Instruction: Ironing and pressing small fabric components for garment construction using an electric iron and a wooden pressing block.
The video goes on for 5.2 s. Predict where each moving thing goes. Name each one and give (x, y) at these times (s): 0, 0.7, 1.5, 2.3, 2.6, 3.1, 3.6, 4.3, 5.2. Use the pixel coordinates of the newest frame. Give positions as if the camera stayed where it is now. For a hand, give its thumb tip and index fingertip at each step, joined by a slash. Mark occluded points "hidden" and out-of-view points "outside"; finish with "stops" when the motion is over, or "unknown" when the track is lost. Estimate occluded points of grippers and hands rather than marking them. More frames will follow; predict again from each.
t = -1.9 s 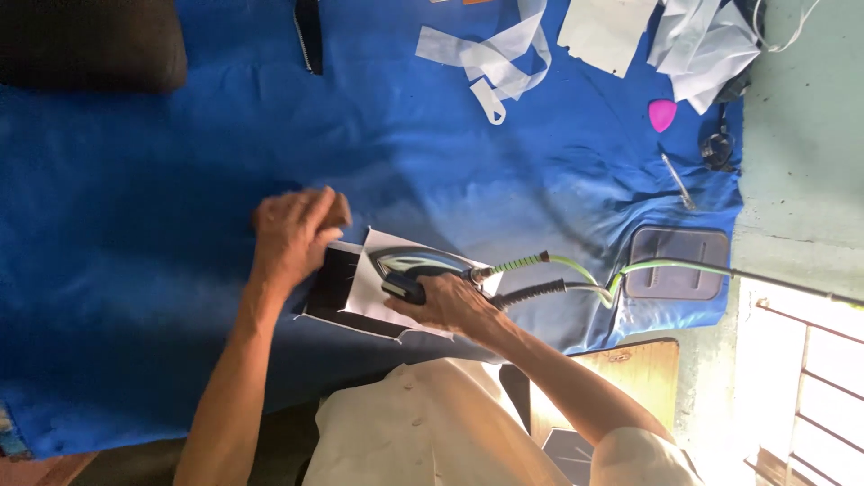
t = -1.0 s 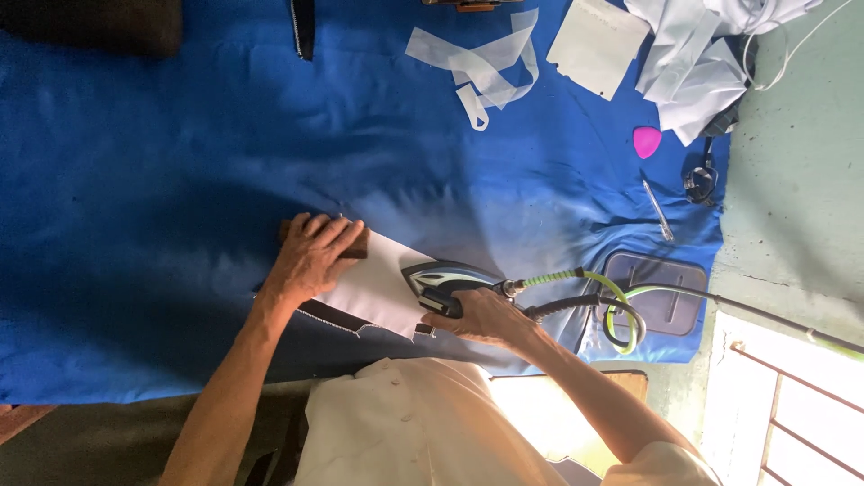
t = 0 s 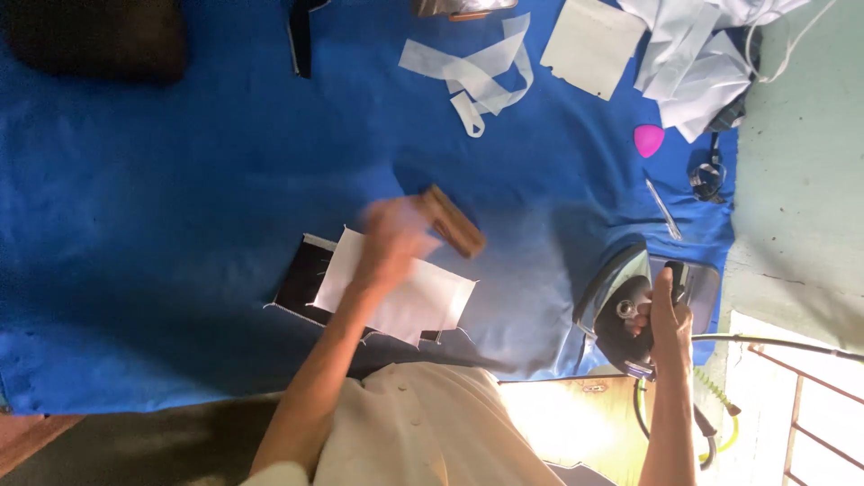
electric steam iron: (635, 311) (626, 306) (626, 306) (626, 306) (626, 306) (615, 333) (328, 302) (263, 285) (299, 300)
wooden pressing block: (452, 221) (440, 197) stops
white pressing cloth: (400, 290) (396, 284) (170, 167) stops
black fabric panel with white edging: (305, 281) (305, 281) (356, 313) (361, 300) stops
left hand: (418, 244)/(420, 234) (341, 269)/(337, 275) (325, 266)/(332, 235) (266, 328)/(278, 315) (269, 337)/(270, 316) (249, 345)/(244, 325) (240, 343)/(235, 325) (196, 334)/(191, 316) (195, 345)/(189, 330)
right hand: (666, 269)/(645, 302) (430, 331)/(493, 304) (426, 292)/(445, 261) (442, 360)/(428, 345) (610, 307)/(677, 318) (631, 294)/(611, 319) (291, 322)/(335, 307) (215, 267)/(270, 277) (260, 273)/(306, 284)

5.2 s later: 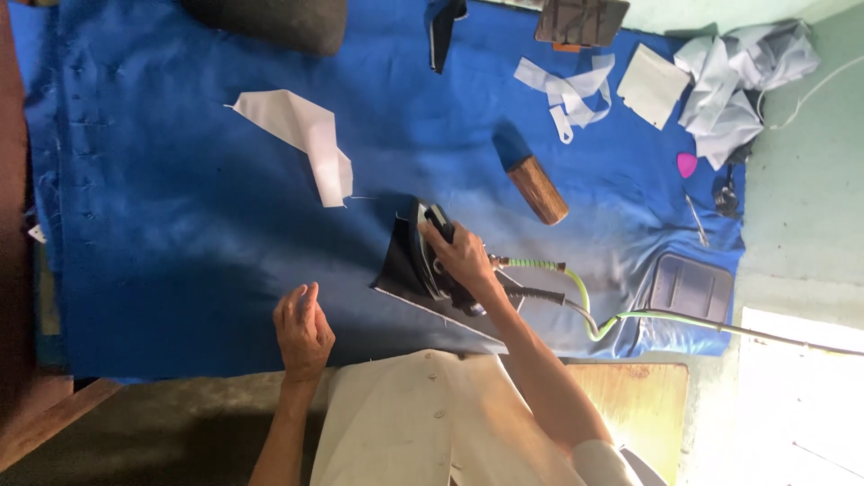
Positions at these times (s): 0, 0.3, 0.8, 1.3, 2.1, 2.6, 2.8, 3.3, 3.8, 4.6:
electric steam iron: (445, 257) (424, 256) (442, 262) (460, 265) (530, 298) (468, 246) (461, 239) (537, 291) (435, 239) (569, 293)
left hand: (313, 303)/(316, 285) (299, 308)/(300, 289) (320, 295)/(324, 278) (312, 291)/(317, 274) (418, 269)/(416, 240) (373, 284)/(366, 260) (376, 286)/(367, 264) (374, 292)/(366, 269) (338, 289)/(327, 268) (414, 270)/(407, 248)
right hand: (419, 227)/(441, 246) (384, 258)/(413, 260) (412, 245)/(439, 258) (425, 272)/(448, 271) (501, 305)/(517, 304) (435, 258)/(458, 258) (428, 246)/(450, 251) (516, 304)/(527, 304) (401, 250)/(433, 254) (542, 302)/(553, 303)

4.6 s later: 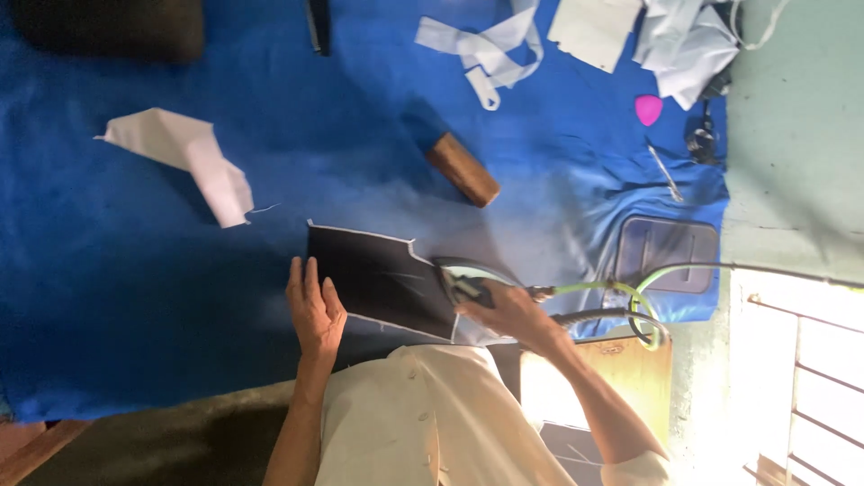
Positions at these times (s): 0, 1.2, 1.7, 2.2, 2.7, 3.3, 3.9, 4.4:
electric steam iron: (486, 290) (633, 258) (393, 290) (409, 289) (357, 282) (460, 292) (640, 254) (636, 242)
left hand: (326, 281)/(312, 261) (336, 278)/(311, 251) (309, 291)/(285, 268) (314, 292)/(284, 272) (302, 293)/(282, 274) (318, 291)/(304, 275) (350, 282)/(312, 268) (387, 302)/(372, 288)
right hand: (453, 306)/(478, 300) (658, 226)/(633, 260) (351, 323)/(390, 314) (368, 325)/(400, 314) (320, 317)/(355, 309) (433, 324)/(462, 322) (680, 211)/(648, 255) (488, 312)/(465, 330)

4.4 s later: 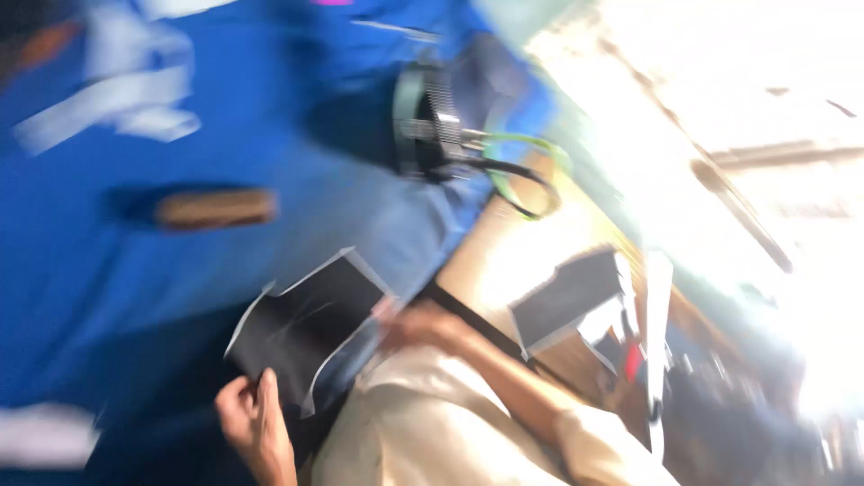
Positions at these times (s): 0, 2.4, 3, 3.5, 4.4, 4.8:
black fabric panel with white edging: (308, 328) hidden (603, 292) stops
small tapered black fabric piece: hidden outside (169, 330) (177, 373) (208, 382) (210, 364)
left hand: (270, 375)/(251, 375) outside (201, 348)/(201, 339) (199, 374)/(191, 366) (223, 373)/(227, 379) (244, 366)/(230, 359)

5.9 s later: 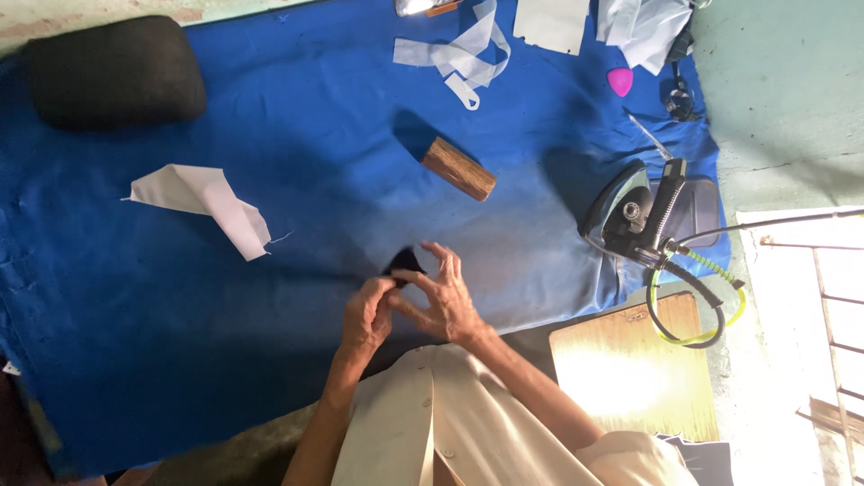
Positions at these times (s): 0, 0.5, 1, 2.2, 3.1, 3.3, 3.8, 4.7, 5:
electric steam iron: (636, 213) (636, 213) (636, 213) (636, 213) (593, 256) (505, 305) (482, 293) (450, 283) (434, 282)
small tapered black fabric piece: (404, 266) (407, 272) (400, 241) (424, 237) (410, 248) (414, 248) (407, 237) (352, 228) (350, 221)
left hand: (399, 289)/(397, 292) (387, 293)/(388, 299) (378, 255)/(369, 247) (417, 288)/(431, 272) (414, 291)/(426, 271) (414, 291)/(427, 270) (411, 287)/(427, 268) (382, 285)/(390, 264) (371, 281)/(379, 262)
right hand: (395, 298)/(398, 268) (418, 264)/(426, 267) (413, 286)/(418, 252) (431, 296)/(445, 241) (598, 233)/(599, 241) (499, 311)/(522, 294) (459, 315)/(485, 301) (428, 319)/(455, 300) (412, 311)/(437, 292)

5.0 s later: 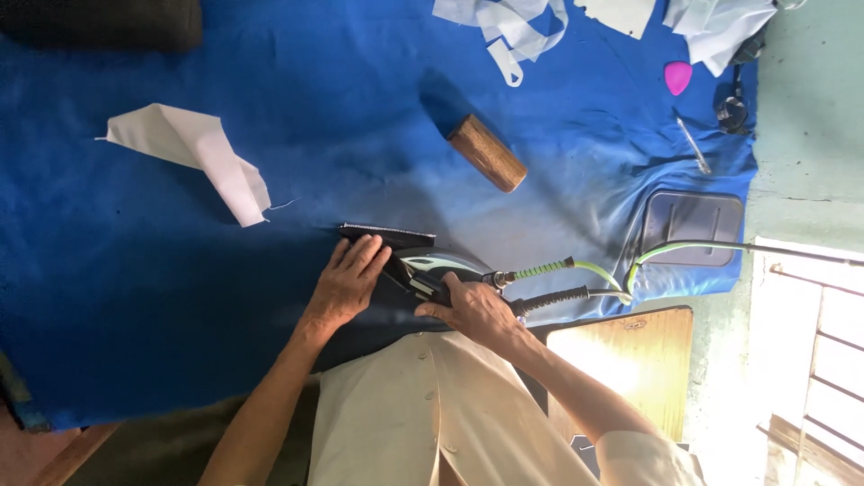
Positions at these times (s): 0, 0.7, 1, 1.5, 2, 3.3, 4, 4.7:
electric steam iron: (448, 281) (422, 265) (393, 252) (336, 225) (337, 239) (410, 255) (387, 245) (432, 278)
wooden pressing block: (487, 153) (487, 153) (487, 153) (487, 153) (487, 153) (494, 155) (341, 143) (333, 235)
left hand: (378, 268)/(390, 249) (337, 249)/(347, 227) (331, 246)/(338, 224) (392, 301)/(392, 287) (444, 301)/(428, 274) (481, 187)/(529, 157) (385, 168)/(395, 118) (360, 266)/(383, 235)
right hand: (422, 312)/(450, 292) (390, 298)/(422, 284) (366, 290)/(402, 275) (296, 249)/(341, 238) (292, 259)/(336, 242) (348, 274)/(388, 263) (347, 275)/(387, 260) (398, 307)/(431, 296)

